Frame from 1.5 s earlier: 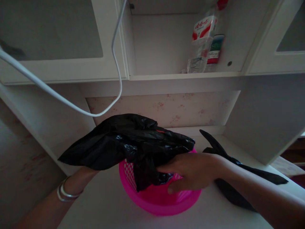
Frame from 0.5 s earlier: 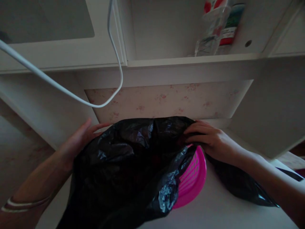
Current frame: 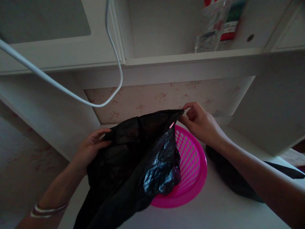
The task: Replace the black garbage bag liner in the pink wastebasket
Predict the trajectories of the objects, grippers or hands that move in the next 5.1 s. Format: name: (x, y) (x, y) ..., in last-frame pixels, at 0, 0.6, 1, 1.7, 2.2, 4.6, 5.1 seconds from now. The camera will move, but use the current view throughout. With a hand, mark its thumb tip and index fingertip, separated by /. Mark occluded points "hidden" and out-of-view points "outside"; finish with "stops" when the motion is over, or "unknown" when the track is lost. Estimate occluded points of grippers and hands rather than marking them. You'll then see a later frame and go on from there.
black garbage bag liner: (131, 165) (132, 170) (138, 169) (153, 160) (161, 174) hidden (157, 153)
pink plastic wastebasket: (179, 173) (179, 173) (179, 173) (179, 173) (179, 173) (179, 173) (157, 162)
left hand: (114, 139)/(110, 130) (112, 143)/(109, 134) (116, 141)/(115, 132) (121, 140)/(121, 132) (122, 171)/(111, 146) unknown
right hand: (177, 116)/(180, 112) (165, 160)/(164, 156) (169, 122)/(165, 128) (196, 131)/(195, 119) (221, 169)/(204, 141) unknown

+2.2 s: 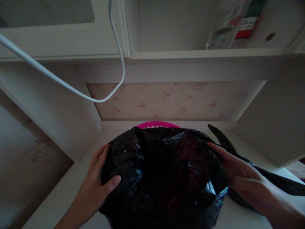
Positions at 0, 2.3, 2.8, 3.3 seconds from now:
black garbage bag liner: (160, 177) hidden (157, 155) (153, 171)
pink plastic wastebasket: (160, 127) (160, 127) (156, 165) (153, 173)

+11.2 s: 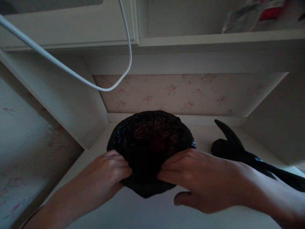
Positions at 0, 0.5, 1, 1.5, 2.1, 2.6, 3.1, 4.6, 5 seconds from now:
black garbage bag liner: (150, 151) (152, 152) (148, 152) (142, 148) (144, 143) (146, 141) (150, 143) (152, 142) (151, 140)
pink plastic wastebasket: (150, 154) (152, 156) (148, 154) (142, 151) (144, 147) (146, 149) (150, 147) (152, 144) (151, 143)
left hand: (122, 175)/(128, 187) (145, 205)/(156, 181) (104, 159)/(123, 166) (158, 180)/(157, 167) (150, 180)/(153, 158) (123, 160)/(126, 167) (126, 158)/(118, 136) (139, 180)/(149, 168) (146, 162)/(153, 159)

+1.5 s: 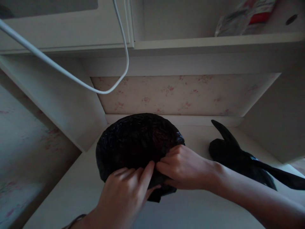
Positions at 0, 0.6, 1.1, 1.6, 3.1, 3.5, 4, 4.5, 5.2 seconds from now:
black garbage bag liner: (140, 149) (142, 144) (144, 142) (148, 144) (150, 143) (149, 141) (141, 140) (148, 152) (154, 153)
pink plastic wastebasket: (140, 153) (142, 149) (144, 150) (149, 148) (154, 144) (153, 144) (145, 144) (151, 154) (155, 155)
left hand: (156, 181)/(154, 168) (147, 181)/(151, 159) (121, 161)/(124, 168) (124, 159)/(116, 138) (137, 182)/(146, 170) (144, 163)/(151, 160) (150, 174)/(154, 153) (137, 172)/(146, 168) (151, 178)/(145, 179)
right hand: (160, 178)/(163, 173) (164, 176)/(153, 154) (169, 165)/(167, 153) (176, 153)/(170, 153) (168, 183)/(162, 183) (167, 190)/(162, 190) (176, 165)/(173, 148) (172, 174)/(165, 155) (169, 188)/(180, 175)

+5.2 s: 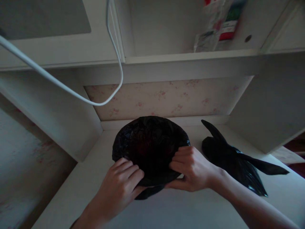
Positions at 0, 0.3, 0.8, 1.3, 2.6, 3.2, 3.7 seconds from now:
black garbage bag liner: (151, 155) (150, 157) (150, 159) (150, 159) (153, 145) (154, 144) (154, 137)
pink plastic wastebasket: (151, 156) (150, 160) (155, 151) stops
left hand: (149, 180)/(143, 181) (140, 189)/(139, 170) (126, 178)/(124, 173) (115, 162)/(117, 158) (115, 144)/(117, 142) (130, 141)/(131, 133) (124, 136)/(121, 129)
right hand: (165, 186)/(175, 174) (193, 181)/(182, 163) (185, 185)/(182, 180) (179, 172)/(189, 159) (197, 133)/(189, 136) (192, 122)/(189, 120) (185, 95)/(185, 104)

